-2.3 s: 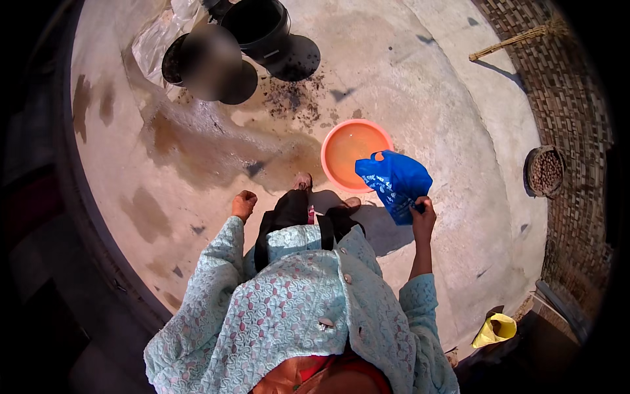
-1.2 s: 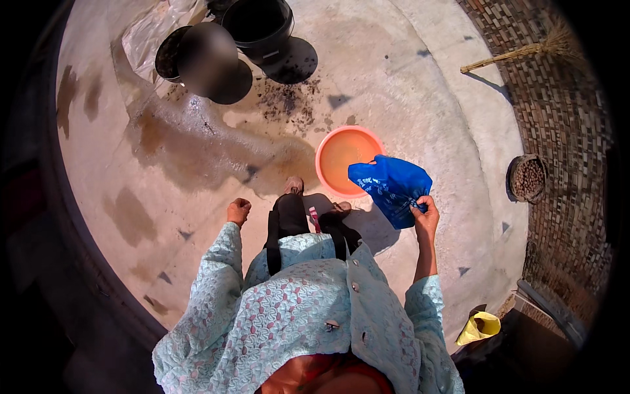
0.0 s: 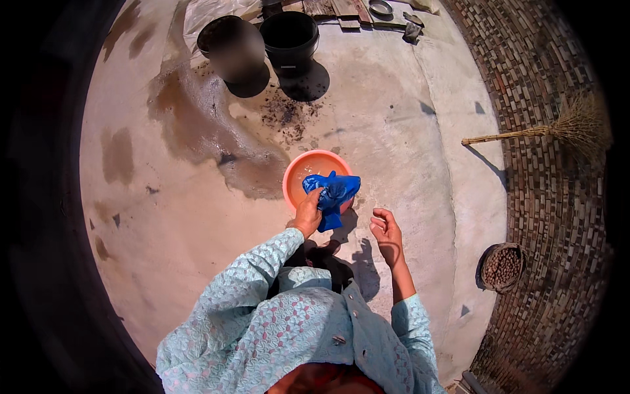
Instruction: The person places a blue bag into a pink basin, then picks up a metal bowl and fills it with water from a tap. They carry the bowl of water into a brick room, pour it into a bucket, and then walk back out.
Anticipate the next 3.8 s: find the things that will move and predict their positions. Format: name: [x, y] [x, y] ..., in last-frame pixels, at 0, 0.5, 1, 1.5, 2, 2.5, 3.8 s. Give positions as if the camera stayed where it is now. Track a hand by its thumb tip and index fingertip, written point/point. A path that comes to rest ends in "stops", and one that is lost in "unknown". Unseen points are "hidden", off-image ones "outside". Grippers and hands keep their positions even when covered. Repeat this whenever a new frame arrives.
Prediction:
blue bag: [332, 193] [308, 181] [312, 185] [323, 180] [335, 136] [353, 112] [367, 42]
left hand: [316, 205]/[322, 188] [299, 196]/[296, 180] [301, 209]/[290, 194] [317, 197]/[306, 187] [328, 153]/[314, 143] [356, 131]/[341, 123] [376, 46]/[370, 50]
right hand: [372, 225]/[376, 210] [433, 275]/[437, 269] [504, 222]/[505, 218] [513, 141]/[510, 138] [503, 161]/[503, 162] [476, 36]/[473, 37] [416, 6]/[416, 9]

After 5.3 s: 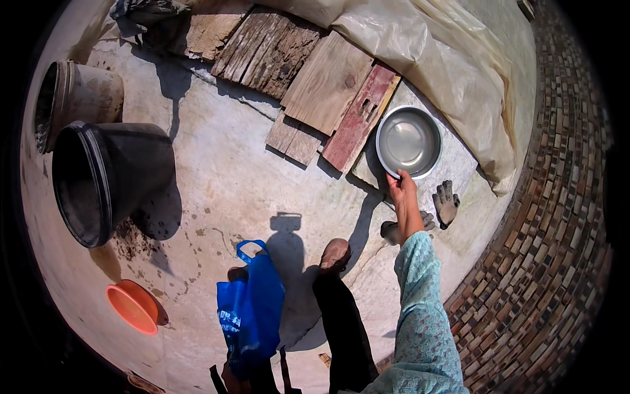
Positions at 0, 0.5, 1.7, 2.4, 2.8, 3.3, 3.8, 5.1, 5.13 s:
blue bag: [251, 307] [264, 289] [173, 283] [170, 339] [141, 328] [142, 313] [134, 307] stops
metal bowl: [408, 143] [405, 157] outside [117, 389] hidden hidden [81, 371] outside outside
left hand: [241, 369]/[238, 361] [243, 361]/[239, 348] outside/[142, 386] outside outside [132, 390]/[125, 387] outside outside outside
right hand: [399, 169]/[399, 166] [409, 199]/[413, 183] outside outside unknown

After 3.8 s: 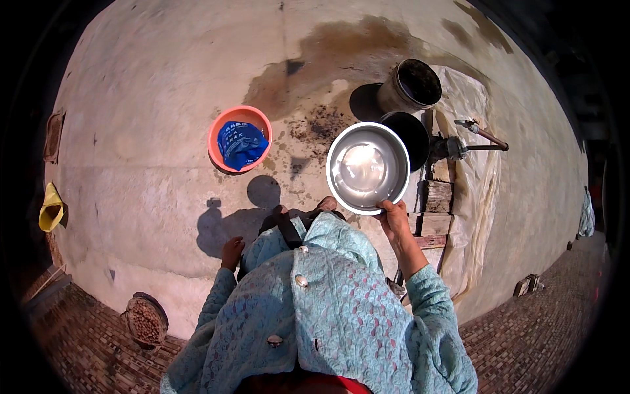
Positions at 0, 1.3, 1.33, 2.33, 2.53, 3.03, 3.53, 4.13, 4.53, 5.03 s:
metal bowl: [368, 168] [313, 170] [311, 168] [290, 136] [320, 136] [381, 141] [410, 144] [433, 137] [435, 134] [440, 130]
left hand: [243, 242]/[241, 237] [286, 198]/[286, 186] [286, 198]/[286, 185] [272, 169]/[269, 158] [298, 161]/[298, 150] [360, 156]/[362, 153] [391, 155]/[387, 151] [418, 145]/[418, 144] [422, 143]/[422, 144] [427, 138]/[426, 137]
right hand: [379, 202]/[380, 197] [337, 195]/[335, 189] [337, 194]/[334, 188] [419, 196]/[417, 203] [436, 185]/[434, 191] [478, 139]/[473, 147] [462, 128]/[465, 131] [459, 123]/[464, 128] [453, 129]/[458, 131] [462, 125]/[462, 130]

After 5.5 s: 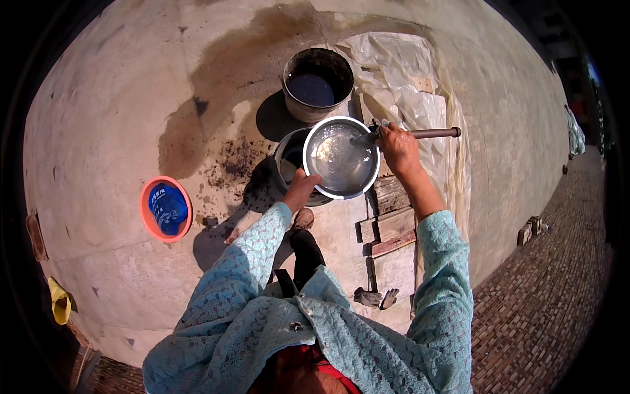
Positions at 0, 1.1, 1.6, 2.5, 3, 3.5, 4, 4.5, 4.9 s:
metal bowl: [342, 158] [340, 153] [338, 156] [317, 175] [268, 196] [196, 228] [155, 272] [149, 306] [129, 333]
metal tap handle: [385, 129] [386, 130] [381, 130] [363, 144] [363, 144] [363, 144] [363, 144] [363, 144] hidden
left hand: [322, 177]/[322, 171] [322, 175]/[323, 167] [321, 178]/[320, 168] [298, 199]/[299, 189] [255, 227]/[254, 219] [198, 259]/[195, 246] [169, 299]/[162, 289] [167, 330]/[160, 320] [144, 346]/[141, 340]
right hand: [380, 140]/[385, 136] [385, 126]/[387, 125] [387, 128]/[387, 130] [387, 141]/[392, 133] [387, 135]/[393, 121] [287, 205]/[295, 190] [270, 219]/[277, 210] [228, 246]/[238, 228] [106, 303]/[109, 284]

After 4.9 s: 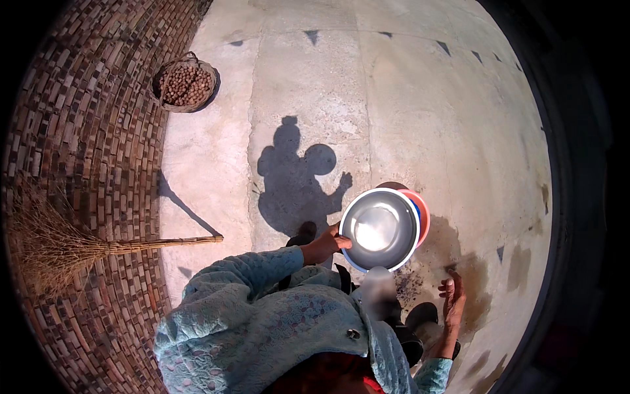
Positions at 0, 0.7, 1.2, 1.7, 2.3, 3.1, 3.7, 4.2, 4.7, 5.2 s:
metal bowl: [380, 230] [370, 99] [424, 74] [482, 76] [535, 129] [563, 196] [567, 246] [566, 279] [557, 308] [550, 330]
left hand: [353, 243]/[358, 235] [352, 119]/[353, 114] [409, 80]/[407, 75] [474, 74]/[473, 74] [529, 119]/[529, 119] [563, 187]/[561, 188] [569, 235]/[568, 237] [569, 270]/[567, 271] [561, 299]/[559, 300] [554, 323]/[553, 323]
right hand: [451, 280]/[451, 273] [440, 243]/[439, 243] [488, 161]/[487, 159] [465, 222]/[462, 226] [537, 189]/[536, 193] [523, 266]/[518, 272] [527, 283]/[522, 288] [519, 313]/[514, 316] [527, 336]/[524, 339] [509, 334]/[506, 334]

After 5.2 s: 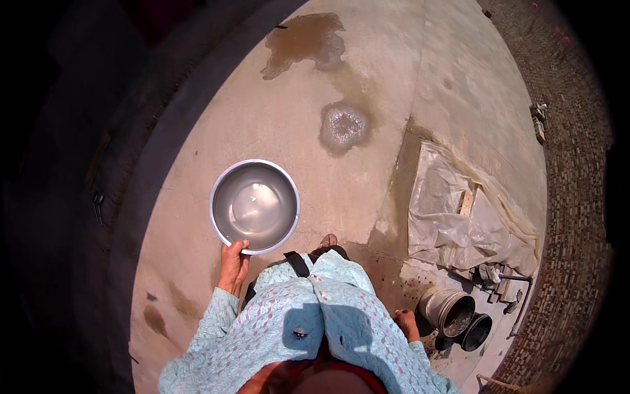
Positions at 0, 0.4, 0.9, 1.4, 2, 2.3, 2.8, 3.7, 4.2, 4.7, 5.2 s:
metal bowl: [254, 207] [279, 134] [313, 65] [335, 25] outside outside outside outside outside outside outside
left hand: [245, 242]/[243, 231] [268, 164]/[266, 155] [302, 79]/[302, 77] [328, 31]/[327, 32] [342, 1]/[342, 1] outside outside outside outside outside outside
right hand: [398, 307]/[400, 308] [421, 162]/[424, 159] [423, 187]/[427, 189] [438, 82]/[441, 83] [421, 60]/[424, 63] [426, 62]/[428, 65] outside [416, 7]/[417, 9] outside outside outside

